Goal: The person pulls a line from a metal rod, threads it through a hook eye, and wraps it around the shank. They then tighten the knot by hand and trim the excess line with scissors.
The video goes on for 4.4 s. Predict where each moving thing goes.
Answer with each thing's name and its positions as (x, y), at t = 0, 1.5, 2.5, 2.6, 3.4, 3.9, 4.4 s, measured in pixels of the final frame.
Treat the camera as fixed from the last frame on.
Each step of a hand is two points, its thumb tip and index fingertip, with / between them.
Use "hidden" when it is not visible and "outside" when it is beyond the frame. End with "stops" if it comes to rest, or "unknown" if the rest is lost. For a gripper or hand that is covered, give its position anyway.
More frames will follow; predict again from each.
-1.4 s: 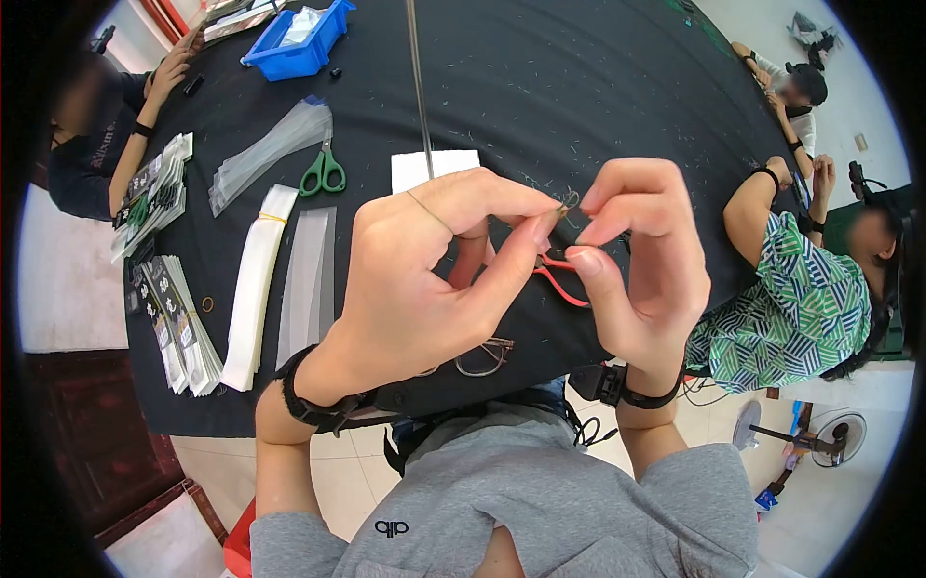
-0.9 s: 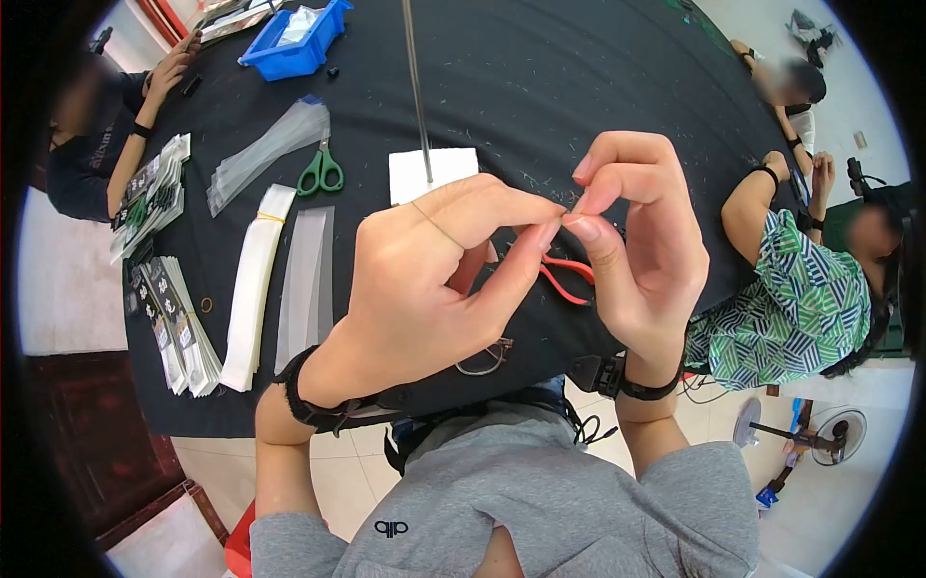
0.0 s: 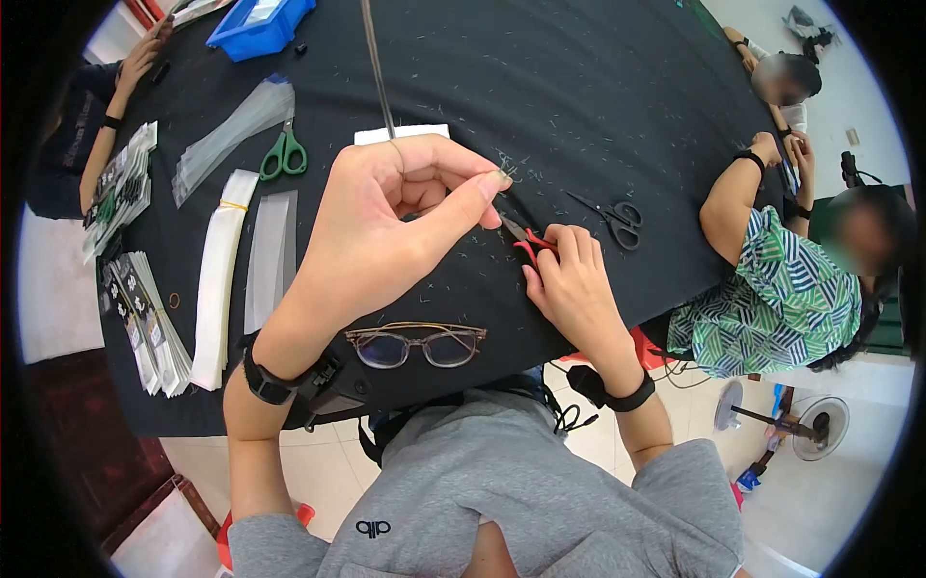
bunch of fishing hooks with green line: (506, 173) (524, 186) (528, 176) (525, 173) (521, 157) (539, 184) (545, 200)
red-handled pliers: (531, 243) (562, 225) (530, 232) stops
black scissors: (612, 218) (612, 218) (617, 209) (611, 208) (594, 195) (564, 206) (571, 219)
left hand: (492, 184)/(498, 181) (508, 203)/(509, 198) (507, 192)/(508, 187) (504, 191)/(507, 186) (502, 174)/(505, 172) (509, 201)/(509, 198) (509, 224)/(513, 216)
right hand: (530, 270)/(546, 254) (547, 275)/(562, 257) (621, 227)/(626, 209) (627, 228)/(630, 209) (542, 259)/(574, 189) (528, 240)/(582, 196) (533, 252)/(595, 217)

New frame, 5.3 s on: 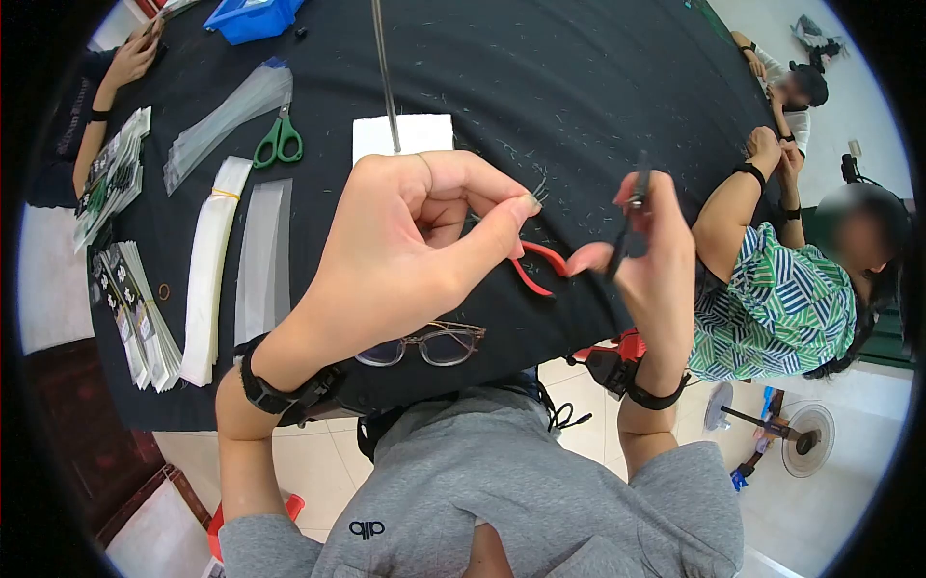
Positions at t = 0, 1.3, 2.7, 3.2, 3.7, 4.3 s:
bunch of fishing hooks with green line: (538, 197) (545, 200) (549, 212) (554, 215) (555, 213) (568, 218)
black scissors: (629, 217) (600, 238) (594, 228) (583, 229) (640, 231) (609, 207)
left hand: (504, 216)/(508, 209) (517, 217)/(520, 212) (510, 236)/(519, 220) (513, 245)/(526, 225) (514, 240)/(523, 229) (539, 233)/(551, 229)
right hand: (558, 250)/(632, 213) (540, 279)/(620, 221) (542, 278)/(618, 231) (545, 268)/(614, 235) (597, 231)/(647, 245) (614, 229)/(629, 222)

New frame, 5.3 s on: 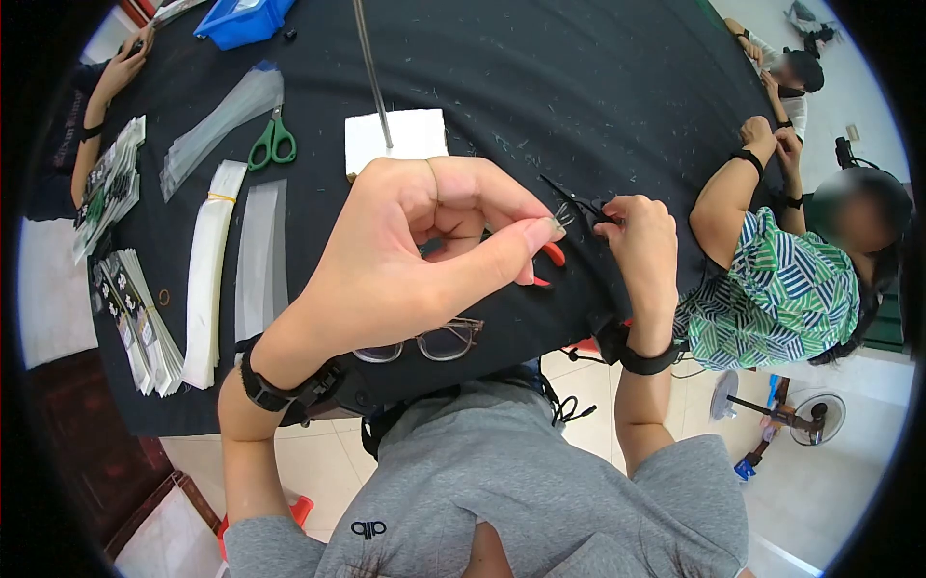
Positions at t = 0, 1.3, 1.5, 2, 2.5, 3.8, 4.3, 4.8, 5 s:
bunch of fishing hooks with green line: (561, 218) (558, 244) (556, 240) (526, 36) outside outside outside outside outside
left hand: (518, 239)/(523, 232) (535, 252)/(534, 257) (535, 247)/(538, 254) (205, 68)/(321, 14) (110, 100)/(125, 102) (290, 69)/(322, 82) (262, 68)/(283, 77) (226, 78)/(245, 88) (229, 79)/(248, 88)
right hand: (608, 223)/(611, 205) (557, 247)/(564, 230) (550, 240)/(560, 222) (575, 59)/(581, 52) outside outside outside outside outside

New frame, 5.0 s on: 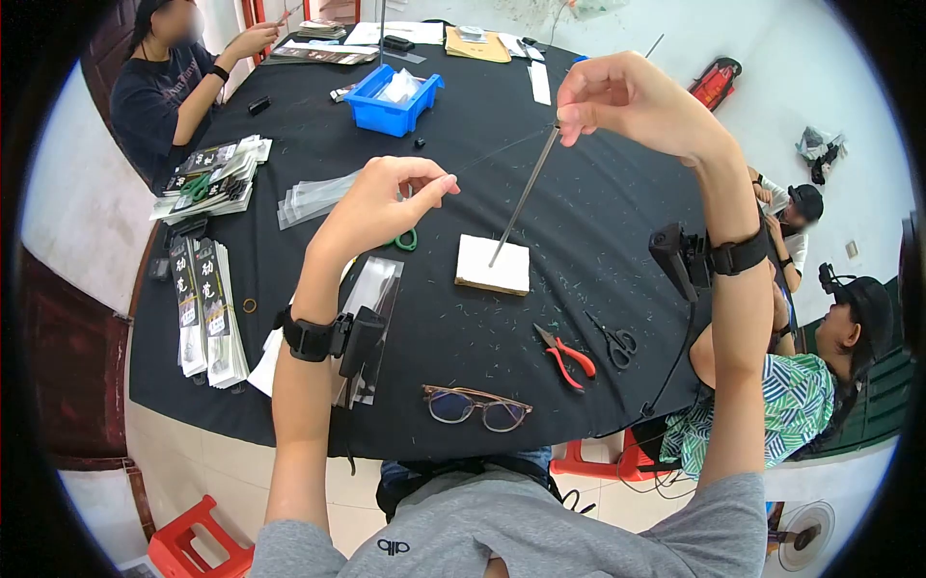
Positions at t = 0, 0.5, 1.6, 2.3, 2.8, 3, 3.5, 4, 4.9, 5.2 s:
clear plastic sleeve: (375, 296) (375, 296) hidden hidden (395, 309) (447, 335) (633, 209) (642, 114) (576, 111) (561, 140)
left hand: (450, 185)/(448, 194) (452, 185)/(452, 195) (493, 200)/(496, 223) (502, 211)/(499, 230) (499, 209)/(497, 227) (499, 205)/(495, 225) (500, 206)/(497, 226) (502, 206)/(499, 229) (496, 211)/(499, 226) (472, 190)/(487, 196)
right hand: (561, 120)/(565, 119) (557, 119)/(561, 123) (445, 305)/(451, 277) (380, 278)/(375, 252) (420, 295)/(409, 268) (494, 293)/(473, 249) (594, 264)/(573, 273) (619, 123)/(602, 117) (542, 161)/(541, 151) (514, 211)/(507, 203)

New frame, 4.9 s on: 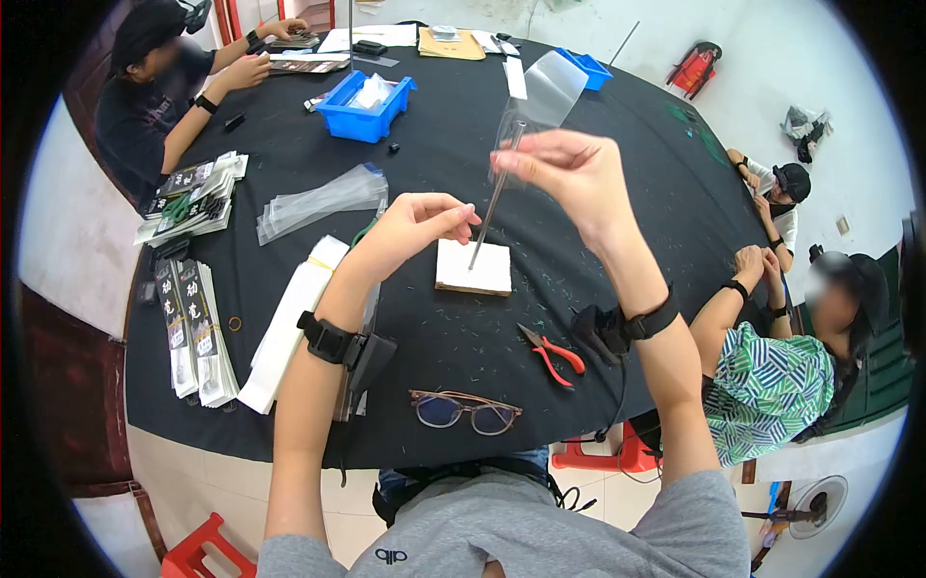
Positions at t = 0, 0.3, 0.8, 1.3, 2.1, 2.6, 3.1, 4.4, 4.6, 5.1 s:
clear plastic sleeve: (538, 104) (532, 135) (527, 132) (526, 177) (536, 126) (338, 65) (272, 190) (336, 194) (356, 197) (356, 197)
left hand: (467, 213)/(473, 228) (443, 193)/(459, 199) (463, 204)/(458, 186) (484, 129)/(487, 115) outside (78, 136)/(94, 84) (82, 204)/(89, 150) (129, 180)/(150, 127) (125, 184)/(149, 131) (167, 168)/(184, 125)
right hand: (508, 159)/(506, 149) (485, 213)/(478, 205) (481, 210)/(481, 207) (476, 235)/(476, 231) (539, 88)/(541, 65) (354, 66)/(357, 60) (339, 166)/(343, 166) (332, 223)/(335, 215) (337, 246)/(341, 235) (655, 231)/(654, 226)

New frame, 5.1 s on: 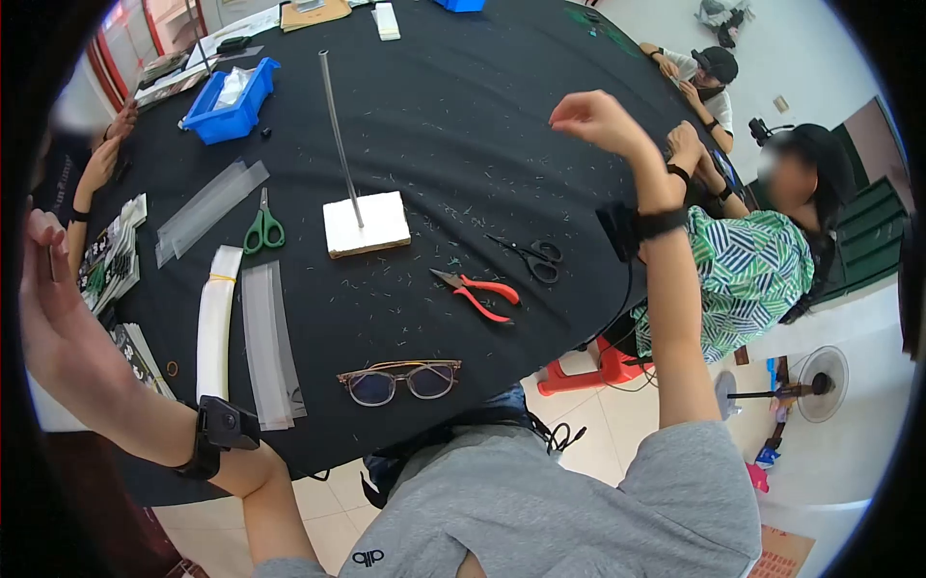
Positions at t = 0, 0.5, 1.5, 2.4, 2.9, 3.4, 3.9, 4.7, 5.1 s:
bunch of fishing hooks with green line: hidden hidden hidden hidden (452, 249) (449, 259) (460, 257) (453, 271) (449, 273)
right hand: (558, 127)/(556, 123) (553, 163)/(553, 152) (506, 177)/(488, 163) (461, 215)/(444, 176) (486, 227)/(454, 224) (470, 236)/(429, 249) (478, 246)/(447, 243) (464, 273)/(455, 254) (462, 273)/(450, 257)

